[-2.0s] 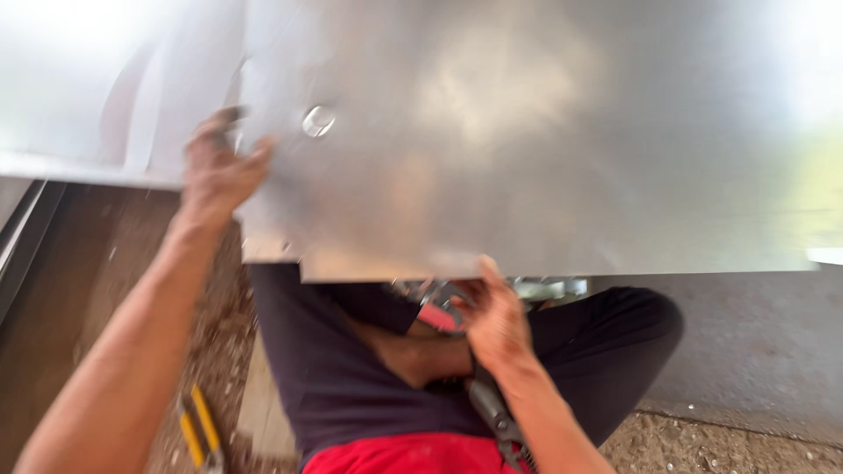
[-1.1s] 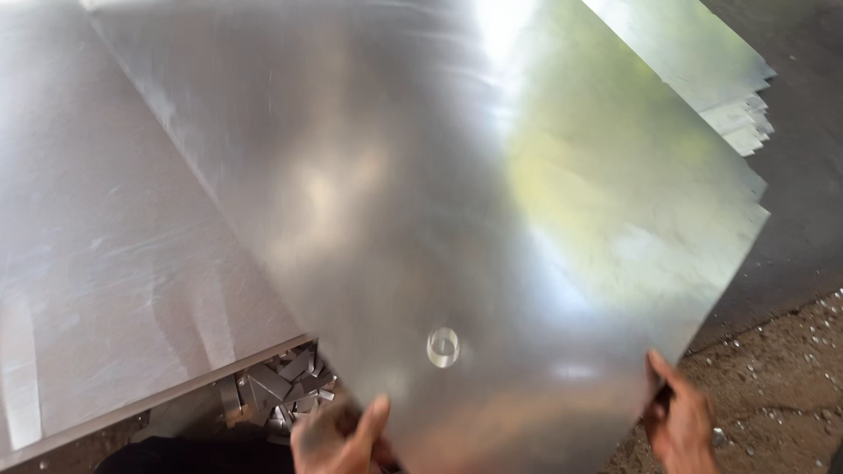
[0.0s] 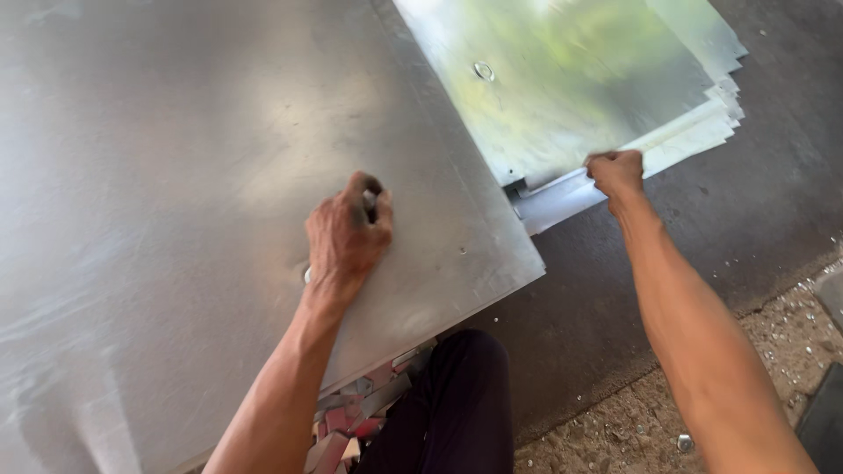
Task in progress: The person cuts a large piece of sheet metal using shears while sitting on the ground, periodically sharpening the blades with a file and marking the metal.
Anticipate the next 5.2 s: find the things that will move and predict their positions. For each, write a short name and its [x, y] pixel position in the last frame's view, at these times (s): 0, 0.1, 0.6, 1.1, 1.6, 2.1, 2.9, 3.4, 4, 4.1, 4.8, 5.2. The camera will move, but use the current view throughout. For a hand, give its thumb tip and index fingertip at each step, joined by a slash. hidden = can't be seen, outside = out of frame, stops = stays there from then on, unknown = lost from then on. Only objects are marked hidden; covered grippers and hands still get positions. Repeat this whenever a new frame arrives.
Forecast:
notched metal sheet: [560, 79] [559, 278] stops
large metal sheet: [224, 198] [224, 198] [311, 282] outside outside outside outside outside outside outside outside outside
small dark notched marking gauge: hidden hidden hidden hidden [560, 409] hidden hidden [583, 378] [574, 390] [569, 391] [538, 399] [538, 399]
left hand: [385, 196]/[375, 190] [392, 195]/[384, 191] [335, 294]/[314, 249] [416, 394]/[445, 323] [395, 407]/[449, 355] [411, 467]/[460, 364] [419, 406]/[482, 354] [417, 411]/[481, 354] [424, 412]/[486, 358] [455, 436]/[480, 392] outside outside
right hand: [583, 158]/[583, 156] [562, 155]/[560, 147] [463, 275]/[474, 226] [455, 454]/[471, 440] [557, 419]/[556, 399] [543, 353]/[526, 356] [489, 437]/[492, 421] [588, 393]/[574, 372] [569, 387]/[572, 370] [569, 422]/[582, 392] outside outside

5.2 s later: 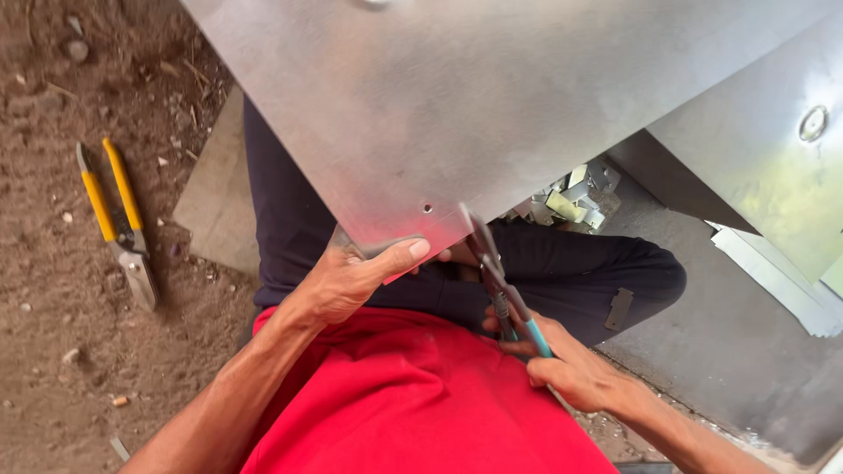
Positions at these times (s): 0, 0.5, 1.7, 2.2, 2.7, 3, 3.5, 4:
large metal sheet: [461, 86] [415, 88] [589, 160] [573, 144] [567, 131] [575, 95] [592, 79] [654, 51]
teal-handled metal shears: [503, 287] [452, 262] [571, 337] [595, 320] [658, 311] [682, 316] [627, 393] [674, 306]
left hand: [419, 249]/[423, 237] [376, 227]/[378, 197] [605, 262]/[600, 255] [582, 274]/[580, 269] [581, 282]/[578, 283] [583, 280]/[575, 267] [621, 235]/[614, 218] [651, 202]/[641, 202]
right hand: [537, 373]/[493, 304] [516, 352]/[498, 325] [503, 399]/[500, 355] [517, 368]/[512, 351] [557, 349]/[532, 329] [579, 367]/[581, 356] [518, 402]/[522, 387] [551, 345]/[543, 287]

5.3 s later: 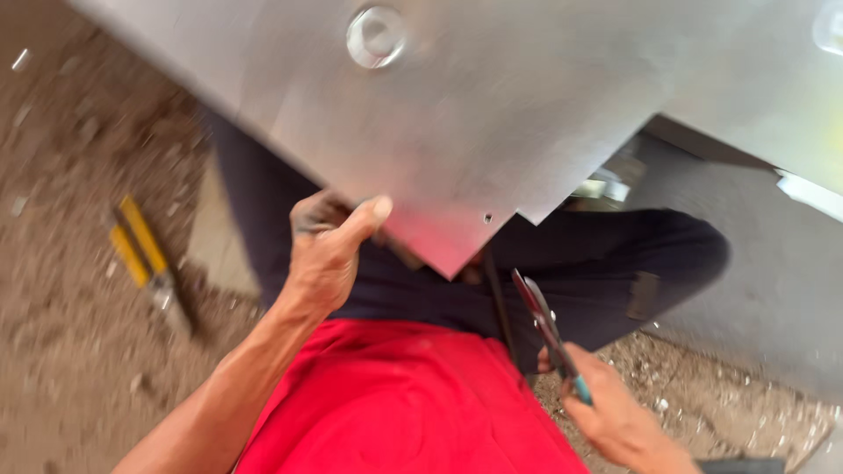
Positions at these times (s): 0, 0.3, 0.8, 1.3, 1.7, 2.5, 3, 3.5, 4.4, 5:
large metal sheet: [408, 92] [394, 87] [382, 94] [385, 84] [378, 81] [498, 86] [526, 108] [521, 109] [546, 121] [546, 121]
teal-handled metal shears: [551, 336] [461, 293] [455, 294] [448, 285] [446, 302] [515, 301] [537, 297] [540, 344] [559, 384] [591, 414]
left hand: [397, 216]/[398, 212] [376, 255]/[367, 200] [360, 264]/[354, 194] [366, 269]/[375, 218] [373, 256]/[381, 237] [550, 221]/[548, 211] [539, 210]/[536, 199] [479, 170]/[470, 172] [553, 338]/[568, 380] [587, 383]/[574, 406]
right hand: [567, 401]/[548, 359] [503, 365]/[466, 306] [477, 351]/[476, 338] [478, 345]/[478, 334] [469, 367]/[466, 362] [482, 370]/[467, 329] [503, 353]/[496, 341] [523, 392]/[507, 379] outside [609, 454]/[609, 434]

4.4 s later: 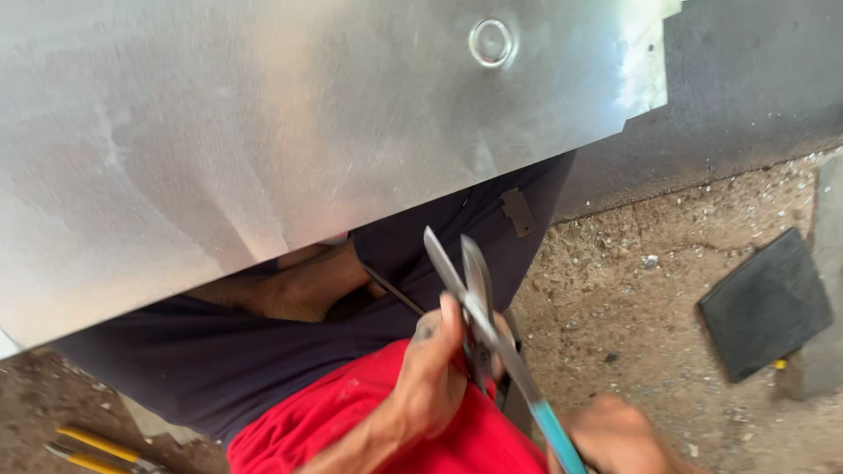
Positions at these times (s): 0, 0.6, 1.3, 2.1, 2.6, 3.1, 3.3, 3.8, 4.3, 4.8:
large metal sheet: [290, 118] [290, 118] [290, 118] [292, 135] [306, 137] [295, 132] [300, 125] [287, 123] [208, 107] [9, 215]
teal-handled metal shears: [490, 336] [508, 368] [506, 360] [465, 269] [471, 242] [459, 240] [489, 231] [515, 266] [492, 258] [246, 324]
left hand: [442, 304]/[491, 329] [462, 343]/[483, 364] [453, 328]/[475, 348] [376, 214]/[384, 208] [364, 211]/[376, 205] [440, 187]/[440, 185] [455, 174]/[452, 170] [493, 161]/[481, 153] outside [105, 267]/[135, 240]
right hand: [548, 458]/[563, 459] [541, 390]/[535, 368] [518, 386]/[506, 314] [520, 335]/[498, 301] [541, 301]/[529, 294] [426, 330]/[413, 296] [474, 310]/[474, 284] [509, 339]/[504, 318] [617, 173]/[638, 177] [409, 323]/[386, 302]

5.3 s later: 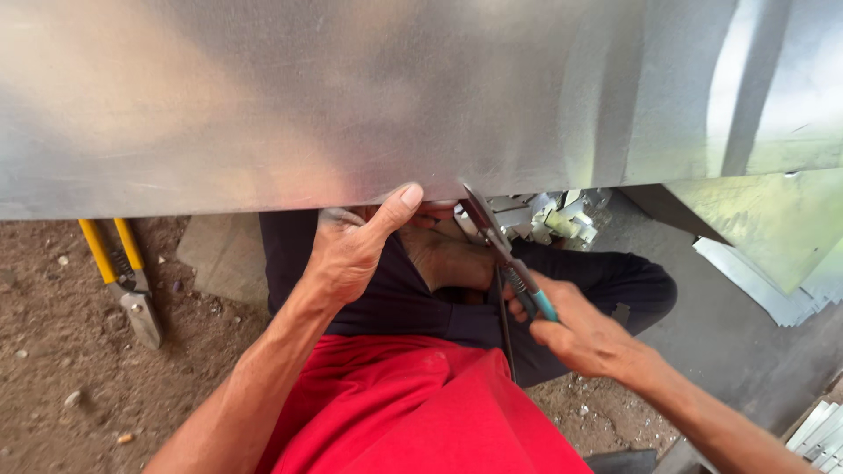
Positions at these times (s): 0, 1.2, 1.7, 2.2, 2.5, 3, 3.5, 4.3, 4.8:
large metal sheet: [395, 99] [515, 170] [497, 153] [470, 129] [462, 107] [595, 154] [622, 100] [619, 122] [607, 137]
teal-handled metal shears: [510, 263] [606, 302] [617, 376] [587, 395] stops
small dark notched marking gauge: [619, 316] [619, 316] [619, 316] [636, 323] [641, 302] [659, 305] [667, 290] [678, 269] [671, 273]
left hand: [414, 194]/[431, 194] [609, 254]/[602, 247] [646, 235]/[621, 227] [599, 329]/[583, 279] [228, 233]/[212, 246] [554, 285]/[536, 286] [599, 278]/[575, 283] [588, 281]/[570, 297] [592, 282]/[571, 289]
right hand: [538, 331]/[513, 298] [540, 357]/[535, 347] [601, 418]/[608, 413] [629, 332]/[652, 335] [641, 317]/[657, 303] [684, 320]/[696, 314] [645, 343]/[636, 336] [716, 283]/[719, 277] [696, 290]/[706, 287]

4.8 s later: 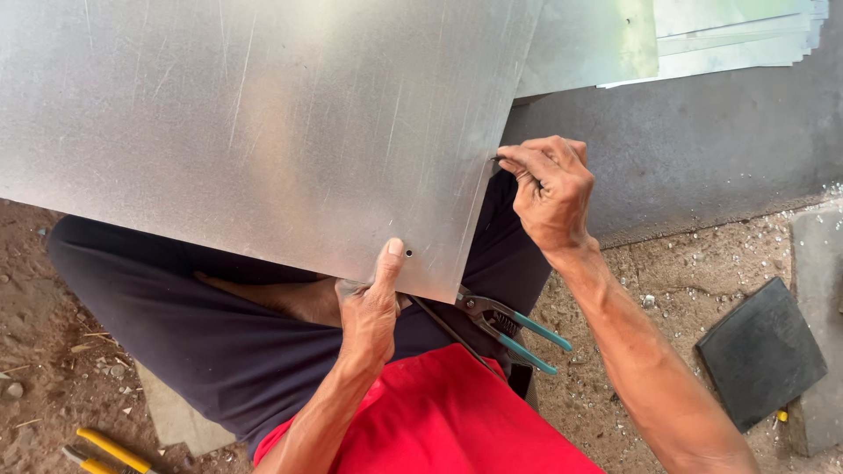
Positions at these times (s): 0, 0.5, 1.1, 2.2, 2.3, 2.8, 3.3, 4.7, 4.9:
large metal sheet: [270, 125] [263, 128] [343, 123] [356, 109] [354, 106] [417, 114] [436, 106] [271, 147] [268, 147]
teal-handled metal shears: [501, 323] [501, 323] [501, 323] [519, 330] [539, 356] [506, 298] [518, 258] [393, 286] [400, 280]
small dark notched marking gauge: [501, 159] [531, 208] [561, 257] [565, 238] stops
left hand: [395, 234]/[401, 247] [390, 235]/[392, 238] [427, 217]/[493, 172] [443, 225]/[443, 235] [446, 204]/[449, 208] [499, 185]/[501, 192] [511, 182]/[515, 190] [308, 264]/[323, 270] [305, 266]/[322, 272]
right hand: [500, 168]/[500, 160] [493, 216]/[478, 217] [563, 268]/[567, 255] [546, 382]/[548, 360] [547, 391]/[541, 370] [495, 374]/[465, 326] [504, 330]/[484, 303] [474, 331]/[431, 295] [471, 318]/[459, 305]

